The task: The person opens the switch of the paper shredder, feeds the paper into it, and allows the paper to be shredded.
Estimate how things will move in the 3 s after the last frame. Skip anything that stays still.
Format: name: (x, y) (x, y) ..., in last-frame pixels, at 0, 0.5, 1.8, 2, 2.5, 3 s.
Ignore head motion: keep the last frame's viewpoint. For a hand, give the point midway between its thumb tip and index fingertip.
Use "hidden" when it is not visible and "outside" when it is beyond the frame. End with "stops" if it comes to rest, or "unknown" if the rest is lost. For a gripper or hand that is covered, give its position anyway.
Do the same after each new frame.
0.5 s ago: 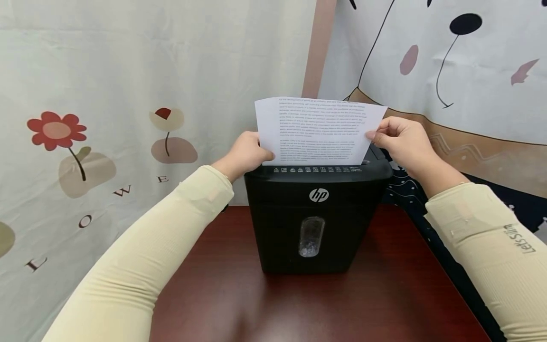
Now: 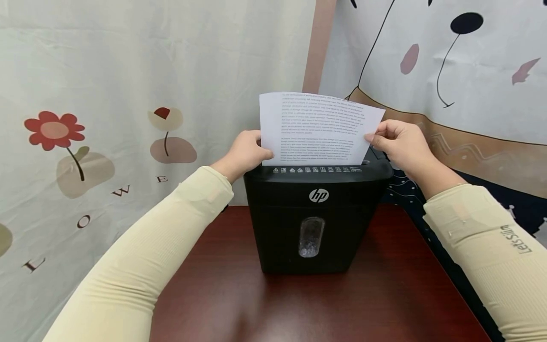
printed white paper sheet: (317, 132) (317, 131) (314, 147) (314, 148) (312, 160) hidden
left hand: (265, 150) (263, 142) (262, 151) (261, 152) (254, 154) unknown
right hand: (359, 138) (360, 141) (357, 145) (356, 145) (356, 152) unknown

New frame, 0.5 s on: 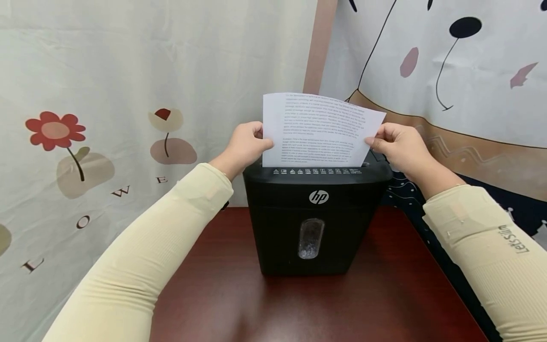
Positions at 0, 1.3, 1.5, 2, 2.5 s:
printed white paper sheet: (318, 133) (315, 148) (315, 149) (313, 161) hidden
left hand: (264, 143) (263, 152) (262, 153) (255, 155) unknown
right hand: (361, 143) (357, 147) (357, 147) (356, 154) unknown

